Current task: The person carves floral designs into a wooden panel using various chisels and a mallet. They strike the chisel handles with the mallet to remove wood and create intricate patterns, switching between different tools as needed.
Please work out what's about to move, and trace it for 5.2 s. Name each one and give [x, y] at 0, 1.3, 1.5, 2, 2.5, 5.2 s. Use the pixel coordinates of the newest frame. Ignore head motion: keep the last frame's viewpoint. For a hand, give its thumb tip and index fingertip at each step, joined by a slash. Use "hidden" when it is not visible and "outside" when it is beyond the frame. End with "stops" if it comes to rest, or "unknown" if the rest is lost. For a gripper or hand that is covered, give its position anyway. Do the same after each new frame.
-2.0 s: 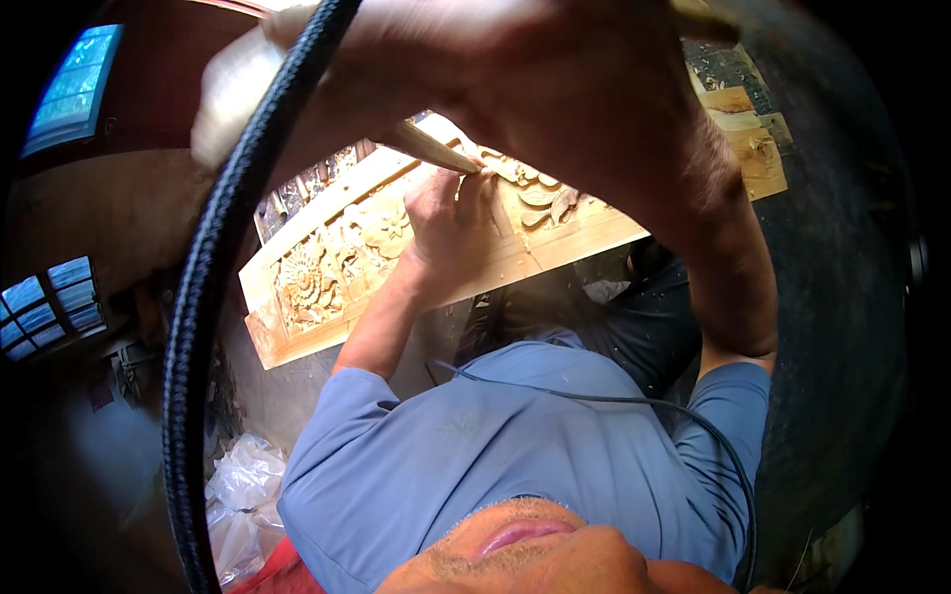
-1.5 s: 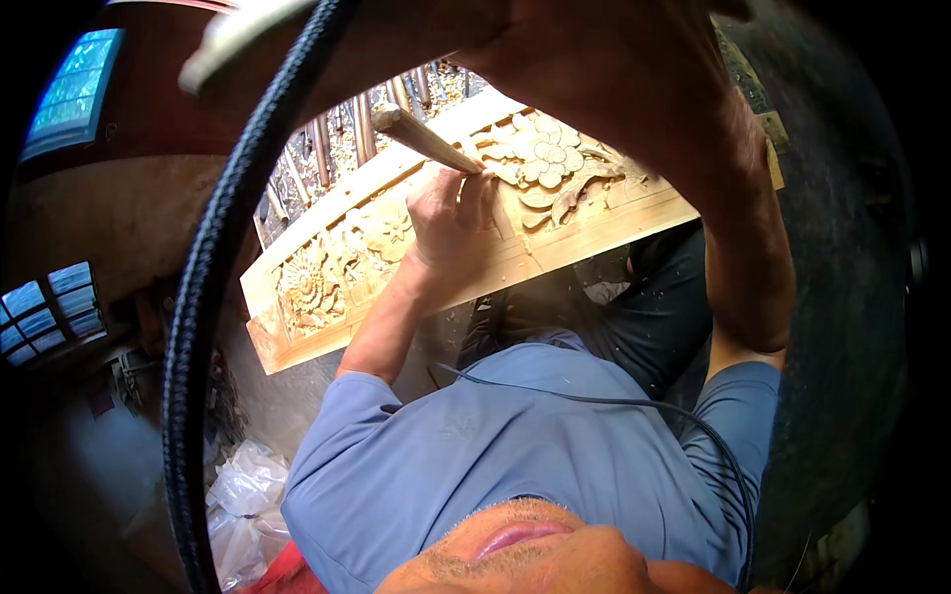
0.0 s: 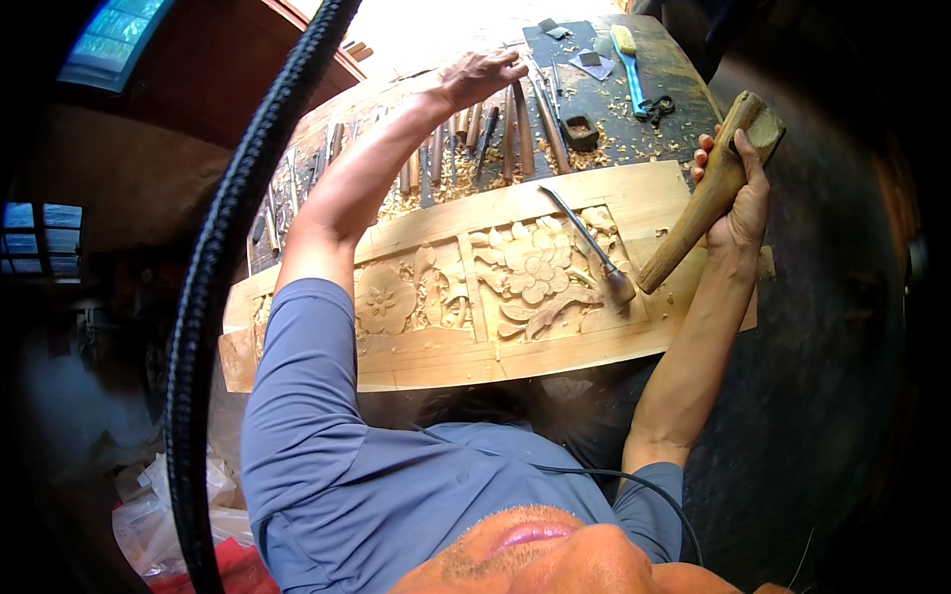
wooden mallet: [713, 190] [698, 184] [699, 187] [682, 179] [696, 200] hidden
narrow chisel with long brown handle: [508, 134] [493, 20] [544, 47] [547, 70] [374, 195] [371, 246]
left hand: [509, 73]/[527, 63] [484, 41]/[492, 33] [554, 83]/[557, 74] [553, 101]/[546, 91] [417, 215]/[417, 196] [448, 275]/[436, 250]
right hand: [735, 131]/[718, 129] [721, 125]/[703, 124] [721, 127]/[701, 127] [703, 118]/[683, 120] [726, 131]/[703, 122] unknown

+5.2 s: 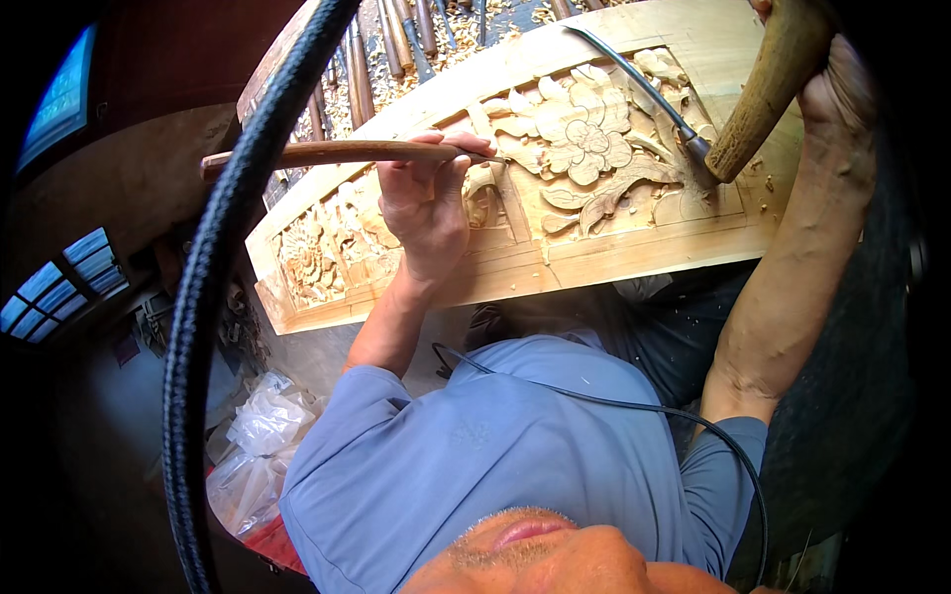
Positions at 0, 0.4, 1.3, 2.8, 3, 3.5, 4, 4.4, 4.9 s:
wooden mallet: hidden hidden [158, 84] outside outside [420, 22] [434, 34] [393, 143] [299, 405]
narrow chisel with long brown handle: [357, 151] [380, 105] [428, 84] [365, 142] [368, 142] [374, 188] [374, 192] [391, 223] hidden
left hand: [463, 162]/[434, 136] [476, 147]/[460, 123] [486, 136]/[478, 123] [468, 160]/[445, 134] [471, 159]/[449, 137] [475, 168]/[465, 151] [472, 172]/[463, 156] [477, 178]/[473, 167] [476, 184]/[474, 172]

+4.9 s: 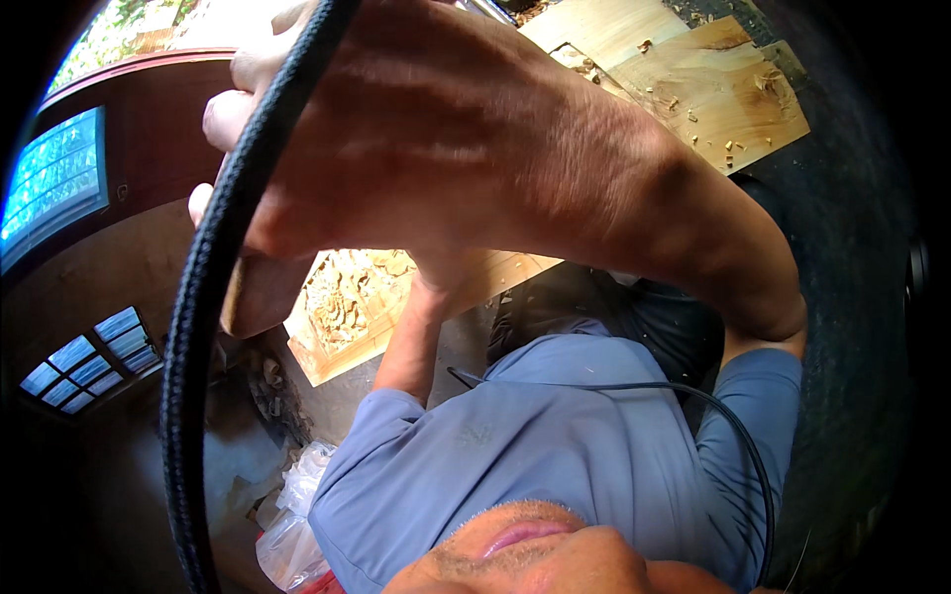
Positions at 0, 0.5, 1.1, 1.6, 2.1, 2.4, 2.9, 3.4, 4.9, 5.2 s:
wooden mallet: [267, 282] [155, 282] [298, 44] outside outside outside outside stops
narrow chisel with long brown handle: hidden hidden [337, 221] [326, 194] [330, 189] [331, 195] [334, 180] [357, 173] [432, 40] hidden
long bent metal gouge with knob handle: [581, 78] [581, 78] [581, 78] [581, 78] [581, 78] [581, 78] [581, 78] [581, 78] outside outside
left hand: [456, 200]/[450, 188] [452, 192]/[438, 173] [417, 184]/[390, 170] [398, 182]/[369, 174] [380, 186]/[358, 173] [384, 192]/[353, 178] [400, 179]/[372, 167] [395, 180]/[382, 162] [476, 44]/[469, 58] [476, 38]/[468, 48]
right hand: [326, 105]/[246, 113] [320, 113]/[241, 127] outside outside outside outside [522, 58]/[534, 41] [550, 46]/[541, 34] outside outside

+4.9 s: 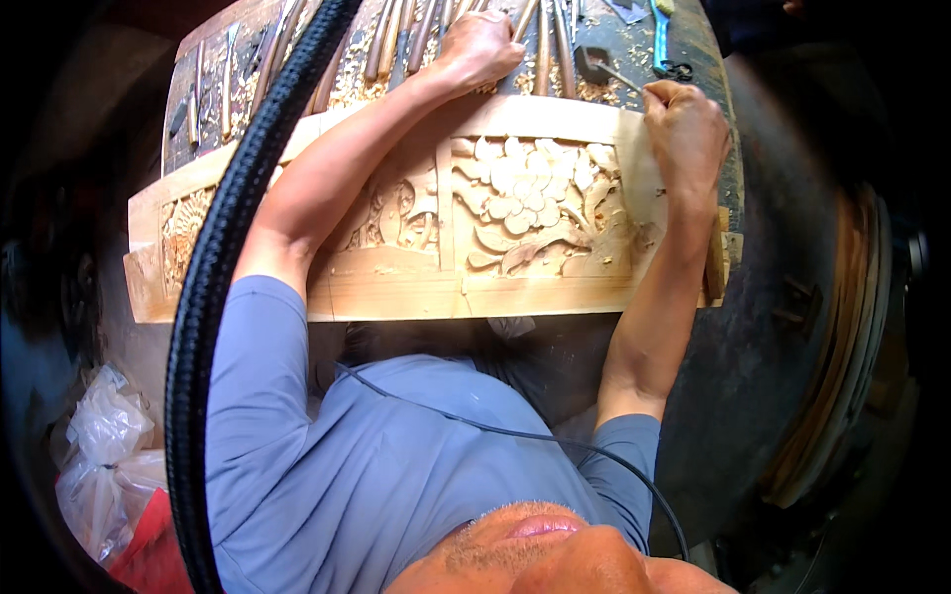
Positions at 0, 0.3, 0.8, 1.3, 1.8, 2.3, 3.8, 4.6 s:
long bent metal gouge with knob handle: [636, 88] [650, 90] [508, 263] [499, 249] [502, 245] [502, 248] [501, 255] [507, 248]
left hand: [515, 47]/[496, 51] [550, 70]/[530, 66] [543, 382]/[547, 336] [535, 388]/[514, 331] [550, 381]/[517, 326] [564, 374]/[518, 325] [555, 386]/[521, 332] [563, 383]/[524, 328]
right hand: [649, 92]/[649, 92] [664, 93]/[663, 90] [536, 351]/[537, 340] [519, 353]/[518, 348] [532, 350]/[529, 352] [531, 358]/[527, 358] [533, 352]/[530, 354] [528, 349]/[534, 345]

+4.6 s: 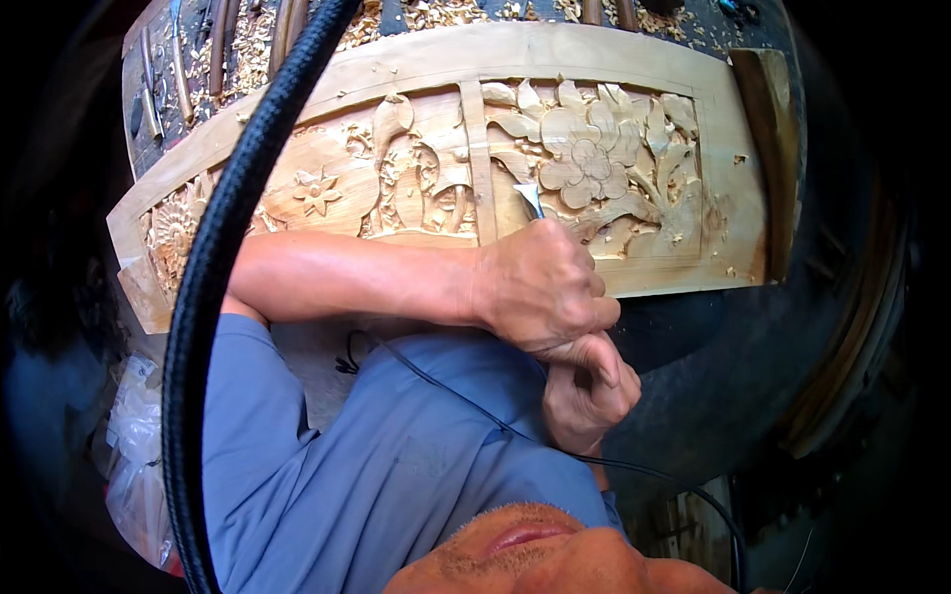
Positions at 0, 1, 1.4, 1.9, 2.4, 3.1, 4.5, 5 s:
long bent metal gouge with knob handle: [538, 214] [540, 212] [541, 207] [538, 209] [541, 207] [542, 212] [541, 245] [519, 283]
left hand: [605, 382]/[562, 311] [607, 379]/[560, 311] [618, 372]/[563, 306] [608, 379]/[565, 307] [622, 372]/[565, 307] [598, 390]/[568, 316] [584, 387]/[593, 324] [602, 361]/[579, 320]
right hand: [566, 333]/[573, 331] [568, 343]/[570, 344] [566, 337]/[568, 339] [569, 334]/[567, 334] [565, 328]/[570, 327] [576, 334]/[572, 344] [568, 341]/[574, 324] [555, 358]/[573, 334]

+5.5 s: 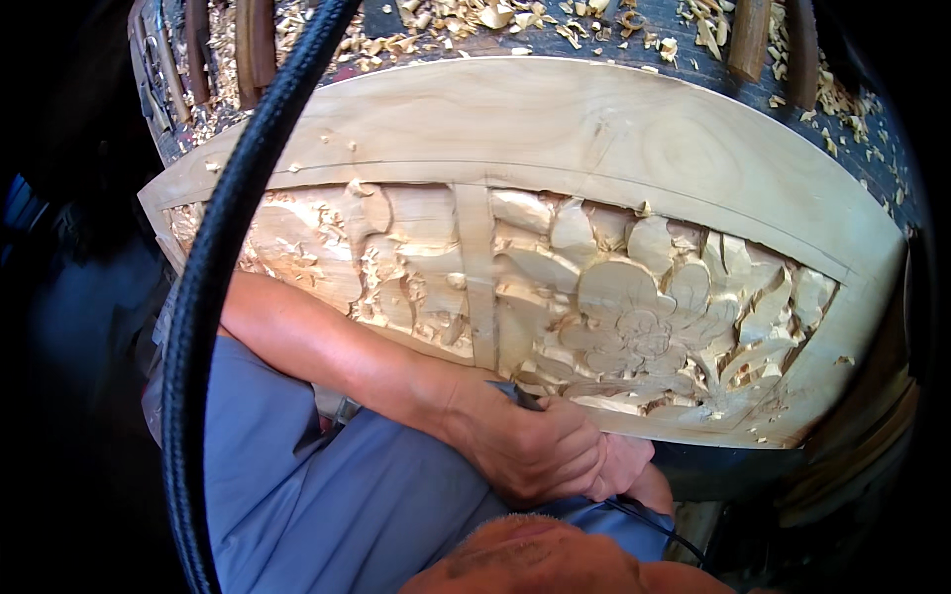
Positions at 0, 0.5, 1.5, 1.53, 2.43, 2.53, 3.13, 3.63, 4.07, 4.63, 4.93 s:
long bent metal gouge with knob handle: [528, 401] [549, 349] [477, 447] [471, 443] [490, 411] [488, 412] [507, 387] [514, 378] [513, 370] [523, 355] [527, 363]
left hand: [572, 459]/[573, 435] [545, 508]/[579, 455] [498, 405]/[518, 417] [500, 399]/[519, 409] [507, 358]/[533, 362] [506, 359]/[532, 363] [510, 378]/[520, 376] [501, 368]/[512, 377] [505, 361]/[514, 368] [506, 360]/[514, 363] [511, 366]/[524, 370]
right hand: [552, 461]/[572, 443] [522, 474]/[536, 458] [350, 479]/[386, 489] [350, 478]/[388, 487] [381, 467]/[427, 470] [380, 470]/[426, 473] [376, 469]/[433, 485] [374, 469]/[428, 483] [384, 455]/[434, 475] [393, 445]/[441, 465] [410, 440]/[456, 459]

